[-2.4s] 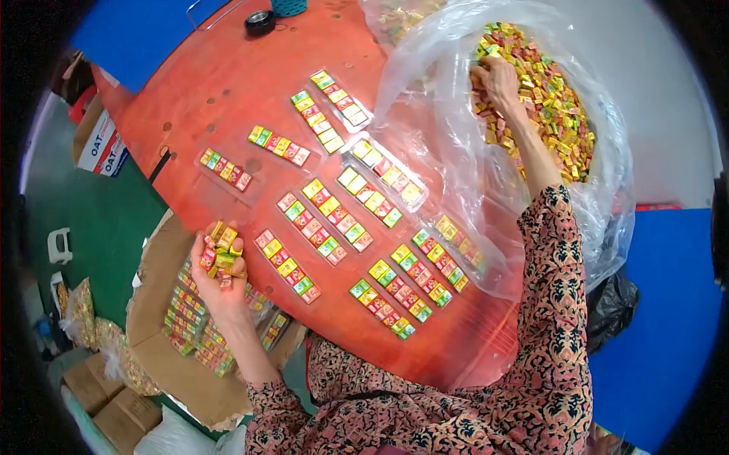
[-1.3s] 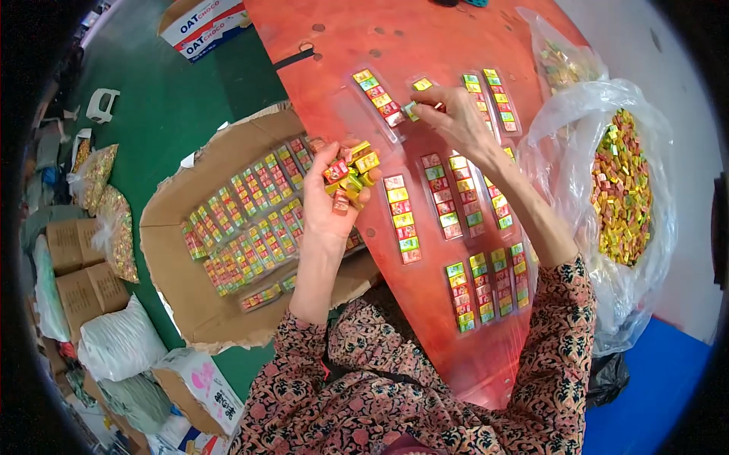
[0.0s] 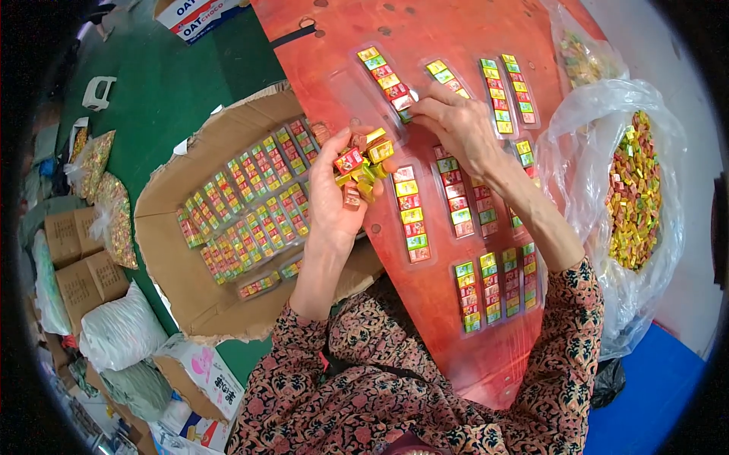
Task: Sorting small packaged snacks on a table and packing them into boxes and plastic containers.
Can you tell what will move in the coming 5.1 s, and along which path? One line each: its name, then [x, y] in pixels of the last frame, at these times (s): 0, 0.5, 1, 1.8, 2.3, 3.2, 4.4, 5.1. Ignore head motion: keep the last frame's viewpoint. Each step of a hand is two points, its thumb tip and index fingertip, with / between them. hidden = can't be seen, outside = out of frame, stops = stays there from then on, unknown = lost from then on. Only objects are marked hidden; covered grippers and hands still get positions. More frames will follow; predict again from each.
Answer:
handful of wrapped candies: [362, 165] [361, 165] [363, 165] [366, 164] [313, 144] [319, 86] stops
green wrapped candy: [406, 115] [408, 114] [406, 115] [406, 117] hidden hidden [426, 107] [426, 107]
left hand: [339, 132]/[367, 131] [338, 131]/[366, 131] [340, 132]/[365, 131] [342, 130]/[371, 131] [293, 115]/[312, 120] [299, 60]/[314, 62] [303, 59]/[319, 63] [304, 60]/[322, 63]
right hand: [423, 118]/[419, 115] [419, 102]/[420, 95] [406, 100]/[409, 88] [403, 93]/[407, 88] [412, 86]/[406, 71] [362, 76]/[357, 63] [396, 63]/[380, 65] [380, 74]/[380, 68]

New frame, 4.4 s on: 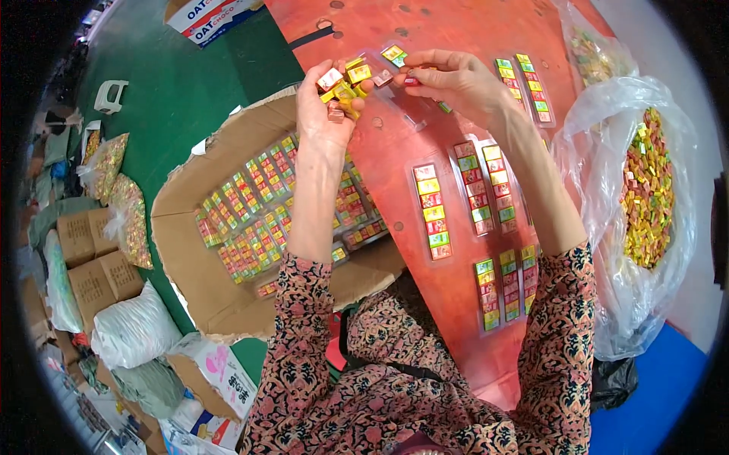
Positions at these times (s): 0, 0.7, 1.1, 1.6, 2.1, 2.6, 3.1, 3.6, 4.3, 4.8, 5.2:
red wrapped candy: [401, 78] [396, 89] [400, 106] stops
yellow wrapped candy: hidden hidden hidden hidden hidden [352, 69] [376, 60] [381, 80] hidden hidden hidden
right hand: [416, 64]/[400, 65] [400, 74]/[400, 69] [403, 51]/[408, 64] [382, 60]/[381, 51] [383, 70]/[378, 62] [361, 57]/[362, 52] [383, 52]/[382, 45] [394, 72]/[381, 63] [418, 122]/[379, 78] [412, 115]/[384, 79] [409, 121]/[387, 84]

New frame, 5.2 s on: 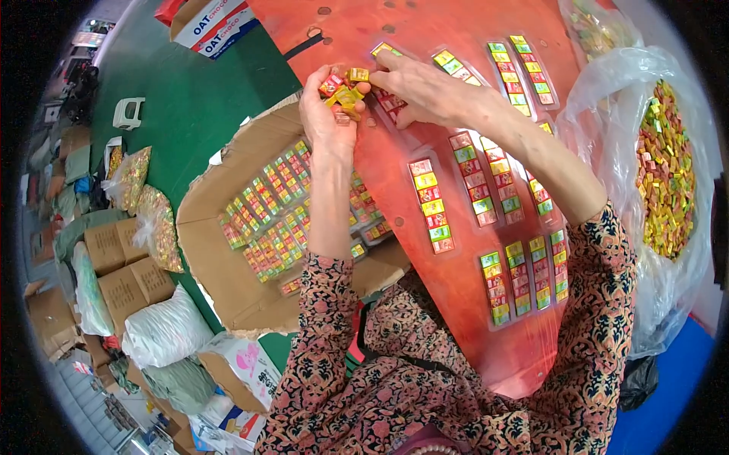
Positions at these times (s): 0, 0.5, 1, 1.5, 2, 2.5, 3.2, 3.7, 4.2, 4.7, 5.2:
handful of wrapped candies: [344, 92] [341, 107] [324, 115] [352, 140] [455, 122] [563, 170] [410, 173] [355, 162] [359, 163] [360, 164] [367, 164]
yellow wrapped candy: [359, 74] [370, 90] [377, 89] [444, 105] [506, 150] hidden hidden hidden hidden hidden hidden
yellow wrapped candy: hidden hidden hidden hidden hidden hidden [485, 170] [408, 129] stops
left hand: [320, 66]/[339, 67] [316, 81]/[332, 79] [302, 96]/[318, 91] [332, 113]/[346, 107] [433, 97]/[458, 90] [552, 138]/[567, 148] [390, 142]/[405, 143] [331, 144]/[343, 135] [337, 142]/[349, 137] stops
right hand: [406, 116]/[379, 83] [410, 120]/[380, 83] [377, 97]/[367, 81] [449, 72]/[431, 86] [482, 156]/[491, 146] [575, 206]/[585, 185] [491, 160]/[483, 152] [416, 123]/[417, 114] [424, 123]/[423, 112] [450, 113]/[442, 113] [462, 126]/[453, 121]

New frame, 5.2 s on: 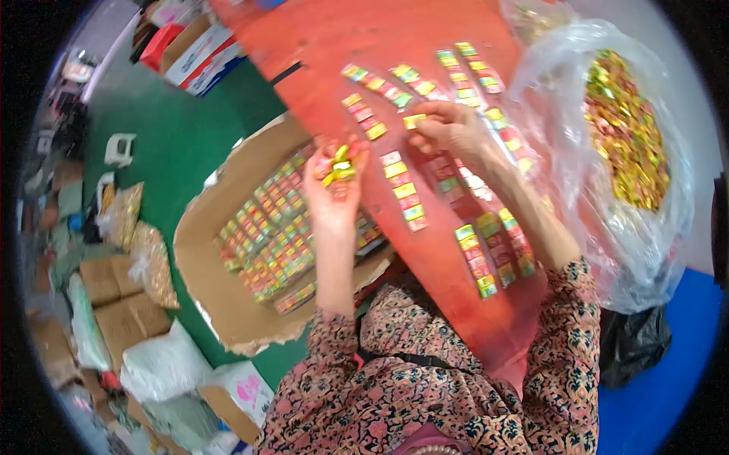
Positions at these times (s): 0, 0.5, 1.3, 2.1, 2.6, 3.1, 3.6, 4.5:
handful of wrapped candies: [337, 169] [311, 175] [332, 173] [336, 176] [337, 173] [336, 174] [330, 173] [329, 177]
right hand: [410, 122]/[404, 121] [575, 90]/[565, 89] [614, 89]/[614, 83] [342, 91]/[340, 83] [373, 90]/[372, 100] [380, 135]/[379, 124] [476, 93]/[474, 89] [587, 80]/[587, 76]

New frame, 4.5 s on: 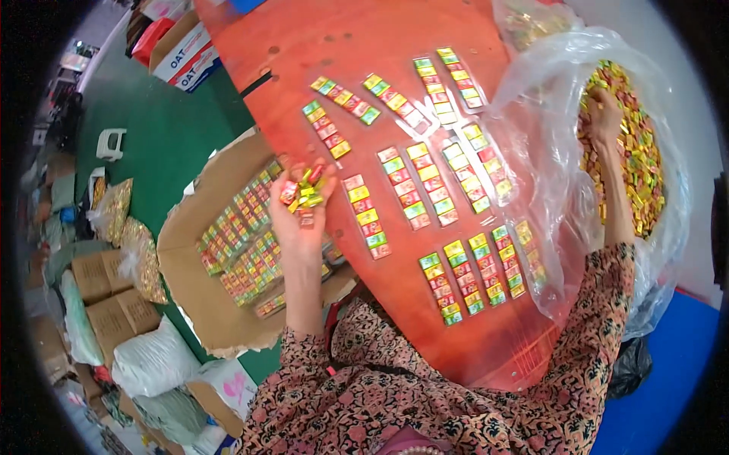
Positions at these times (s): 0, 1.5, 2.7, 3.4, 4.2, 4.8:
handful of wrapped candies: [304, 193] [311, 183] [503, 247] [604, 166] hidden hidden
left hand: [281, 174]/[300, 167] [288, 164]/[304, 159] [501, 220]/[519, 228] [607, 146]/[612, 155] [570, 72]/[571, 87] [345, 111]/[333, 89]
right hand: [594, 98]/[595, 93] [398, 157]/[397, 162] [541, 270]/[548, 257] [551, 286]/[552, 276] [541, 282]/[541, 274] [470, 85]/[468, 74]

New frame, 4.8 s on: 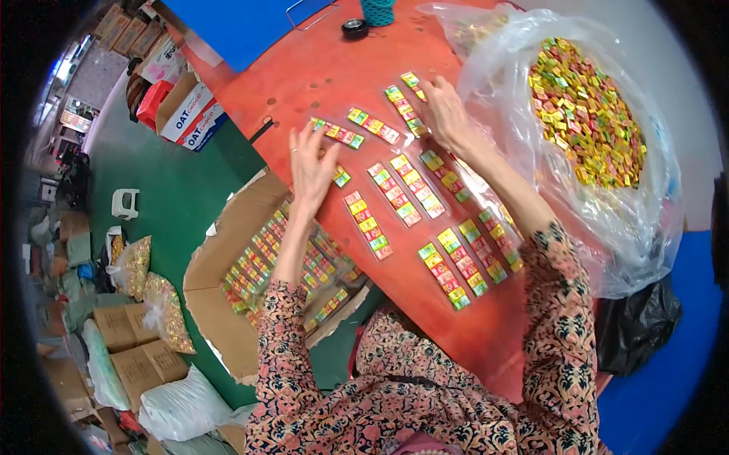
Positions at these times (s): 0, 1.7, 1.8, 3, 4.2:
clear plastic candy tray: [374, 125] [370, 128] [370, 129] [367, 119] [336, 127]
clear plastic candy tray: [406, 111] [399, 107] [399, 107] [369, 115] [337, 125]
clear plastic candy tray: [423, 96] [407, 106] [406, 105] [371, 113] [340, 124]
left hand: [333, 145]/[320, 128] [351, 109]/[350, 105] [349, 110]/[349, 105] [356, 124]/[359, 91] [301, 120]/[313, 108]
right hand: [428, 99]/[425, 92] [403, 122]/[413, 101] [404, 122]/[413, 100] [386, 134]/[384, 108] [352, 145]/[347, 115]

